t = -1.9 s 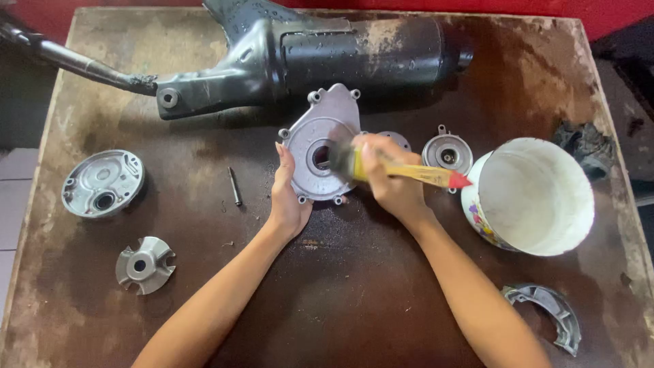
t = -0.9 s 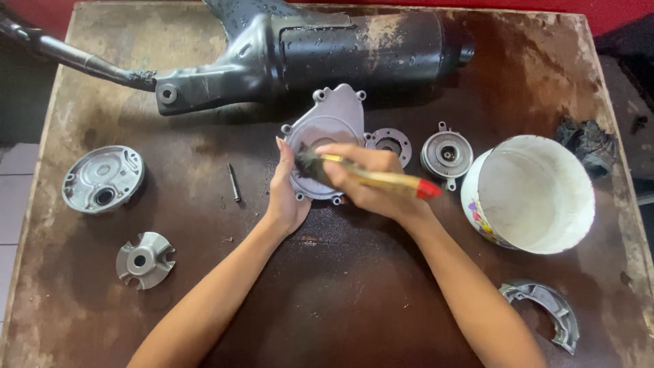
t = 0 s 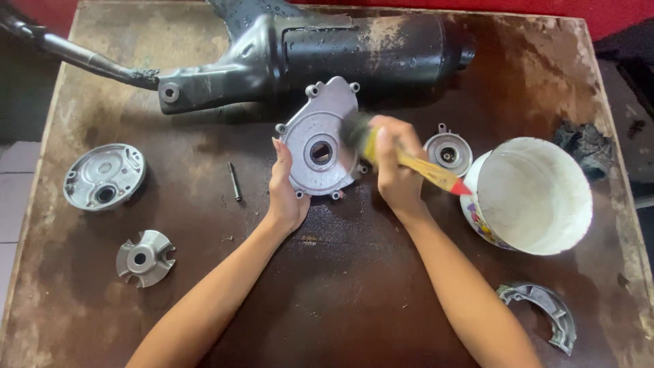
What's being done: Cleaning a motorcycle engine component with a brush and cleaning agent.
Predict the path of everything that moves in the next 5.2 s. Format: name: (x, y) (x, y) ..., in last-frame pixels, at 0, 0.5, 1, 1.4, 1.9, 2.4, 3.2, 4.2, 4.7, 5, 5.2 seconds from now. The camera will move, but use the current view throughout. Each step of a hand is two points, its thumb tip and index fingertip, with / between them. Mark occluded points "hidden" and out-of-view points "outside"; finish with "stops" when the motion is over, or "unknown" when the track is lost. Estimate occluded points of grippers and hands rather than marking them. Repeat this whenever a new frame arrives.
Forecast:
red-tipped wooden paintbrush: (401, 156) (390, 165) (373, 176) (389, 153) (398, 161) (407, 160) (401, 160) (386, 181) (370, 186) (368, 178) (375, 169)
left hand: (274, 144)/(313, 133) (281, 146)/(322, 139) (283, 145)/(324, 139) (285, 145)/(318, 138) (284, 147)/(321, 143) (276, 146)/(303, 134) (274, 147)/(313, 136) (276, 147)/(315, 139) (279, 147)/(318, 139) (280, 147)/(321, 140) (286, 149)/(324, 143)
right hand: (368, 145)/(357, 146) (351, 159)/(341, 151) (344, 157)/(336, 142) (368, 131)/(362, 117) (367, 147)/(354, 143) (373, 152)/(366, 156) (374, 147)/(362, 148) (352, 169)/(343, 165) (353, 157)/(344, 150) (346, 157)/(337, 141) (364, 131)/(358, 116)

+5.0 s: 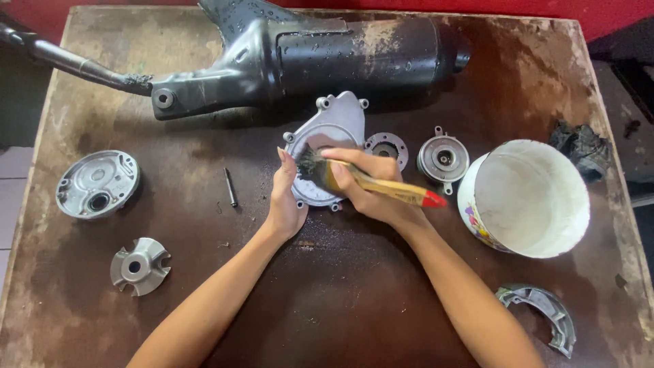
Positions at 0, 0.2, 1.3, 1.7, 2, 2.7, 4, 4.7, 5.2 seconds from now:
silver metal gearbox cover: (326, 151) (326, 153) (323, 151) (320, 144) (317, 145) (317, 142) (315, 143) (318, 145) (315, 140)
red-tipped wooden paintbrush: (366, 183) (373, 174) (388, 193) (400, 170) (398, 168) (399, 172) (401, 165) (395, 170) (408, 169)
left hand: (277, 151)/(319, 145) (283, 153)/(321, 147) (271, 157)/(304, 143) (266, 152)/(295, 144) (267, 155)/(293, 140) (264, 152)/(291, 135) (264, 152)/(302, 135) (267, 152)/(302, 136) (277, 144)/(274, 123)
right hand: (343, 162)/(334, 145) (361, 136)/(355, 120) (376, 156)/(366, 155) (363, 159)/(353, 160) (375, 150)/(366, 150) (363, 160)/(353, 161) (382, 142)/(370, 140) (354, 169)/(343, 174) (392, 142)/(368, 145)

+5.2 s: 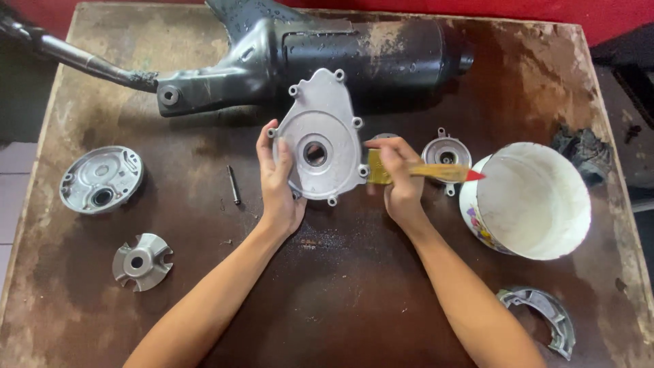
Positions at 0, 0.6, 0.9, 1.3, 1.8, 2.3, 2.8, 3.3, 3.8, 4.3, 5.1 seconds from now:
silver metal gearbox cover: (319, 139) (312, 156) (320, 164) (324, 168) (323, 166) (323, 169) (321, 166) (315, 161) stops
red-tipped wooden paintbrush: (411, 170) (391, 181) (404, 172) (396, 174) (404, 172) (402, 183) (397, 191) (389, 201) (392, 198) (400, 182) (398, 185)
left hand: (282, 143)/(278, 121) (263, 141)/(336, 127) (284, 136)/(339, 133) (286, 134)/(343, 133) (297, 140)/(348, 134) (301, 143)/(351, 137) (299, 138)/(348, 127) (288, 135)/(337, 118) (283, 134)/(335, 115) (286, 132)/(336, 113) (291, 135)/(341, 119)
right hand: (396, 143)/(372, 146) (355, 167)/(343, 166) (372, 153)/(360, 153) (372, 152)/(366, 141) (365, 163)/(350, 162) (368, 169)/(360, 169) (370, 171)/(359, 168) (366, 175)/(354, 166) (381, 159)/(367, 156) (384, 151)/(372, 149) (389, 151)/(379, 147)

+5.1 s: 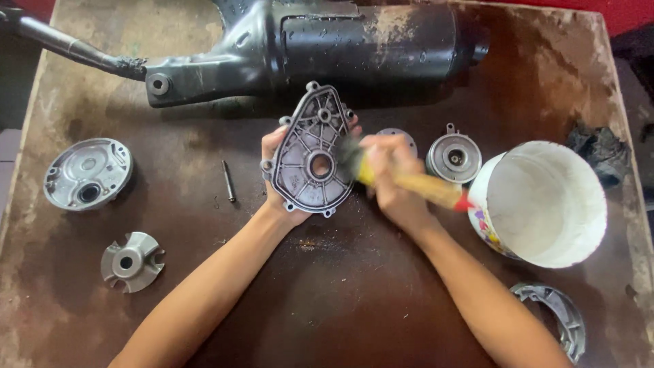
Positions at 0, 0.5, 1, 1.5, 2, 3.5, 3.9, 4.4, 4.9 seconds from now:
silver metal gearbox cover: (312, 152) (312, 150) (318, 153) (321, 159) (324, 164) (324, 165) (321, 160) (324, 162) (328, 165)
red-tipped wooden paintbrush: (401, 180) (406, 176) (387, 178) (378, 187) (399, 177) (389, 157) (393, 148) (396, 149) (405, 145)
left hand: (284, 125)/(339, 108) (280, 125)/(335, 105) (292, 127)/(346, 118) (299, 141)/(339, 149) (300, 144)/(345, 143) (298, 136)/(336, 136) (294, 134)/(336, 133) (297, 136)/(338, 137) (304, 140)/(347, 137)
right hand: (391, 143)/(380, 139) (385, 146)/(377, 140) (347, 169)/(340, 160) (337, 178)/(330, 163) (373, 152)/(374, 138) (350, 125)/(347, 111) (357, 118)/(349, 116) (354, 128)/(347, 122) (369, 115)/(365, 106)

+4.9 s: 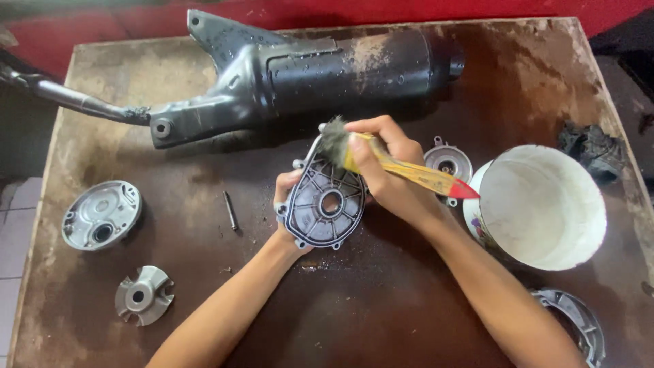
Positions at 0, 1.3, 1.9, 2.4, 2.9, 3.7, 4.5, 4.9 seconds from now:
silver metal gearbox cover: (324, 189) (306, 177) (307, 179) (309, 182) (313, 180) (312, 185) (315, 187) (317, 181)
red-tipped wooden paintbrush: (392, 166) (403, 202) (399, 202) (395, 200) (396, 196) (383, 206) (364, 215) (378, 185)
left hand: (298, 169)/(340, 161) (271, 157)/(325, 130) (274, 159)/(326, 132) (278, 161)/(328, 134) (281, 160)/(326, 138) (287, 164)/(336, 146) (288, 167)/(341, 165) (290, 162)/(328, 166)
right hand: (355, 142)/(351, 133) (370, 182)/(362, 182) (368, 176)/(363, 174) (368, 176)/(362, 168) (368, 169)/(367, 159) (349, 187)/(344, 177) (325, 196)/(321, 181) (341, 160)/(339, 148)

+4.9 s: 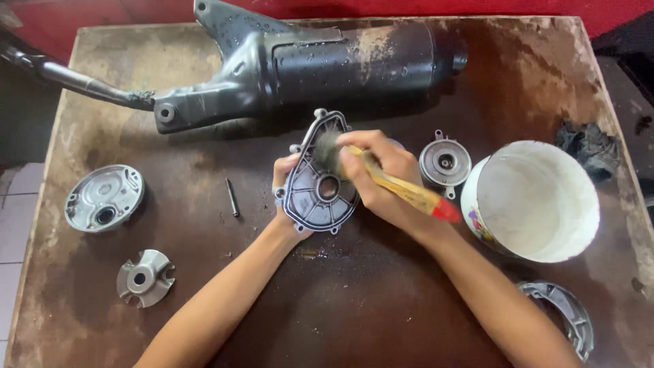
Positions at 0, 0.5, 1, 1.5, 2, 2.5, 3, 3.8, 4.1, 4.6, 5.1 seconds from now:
silver metal gearbox cover: (321, 174) (319, 176) (313, 170) (313, 172) (308, 170) (308, 176) (308, 170) (315, 172) (320, 174) (323, 177) (324, 178)
red-tipped wooden paintbrush: (382, 179) (401, 178) (403, 179) (403, 182) (404, 184) (401, 191) (406, 185) (399, 179) (394, 182) (385, 175) (391, 184)
left hand: (295, 154)/(332, 159) (292, 157)/(333, 150) (283, 149)/(332, 128) (280, 150)/(331, 128) (277, 152)/(325, 123) (276, 157)/(321, 129) (276, 153)/(323, 124) (283, 150)/(326, 142) (297, 155)/(337, 150) (303, 157)/(341, 162) (302, 159)/(337, 156)
right hand: (346, 152)/(345, 141) (372, 151)/(369, 140) (377, 156)/(370, 150) (378, 159)/(373, 154) (376, 162)/(366, 162) (370, 170)/(365, 168) (370, 174)/(362, 176) (371, 156)/(370, 146) (366, 158)/(369, 144) (352, 162)/(353, 147) (363, 159)/(359, 148)

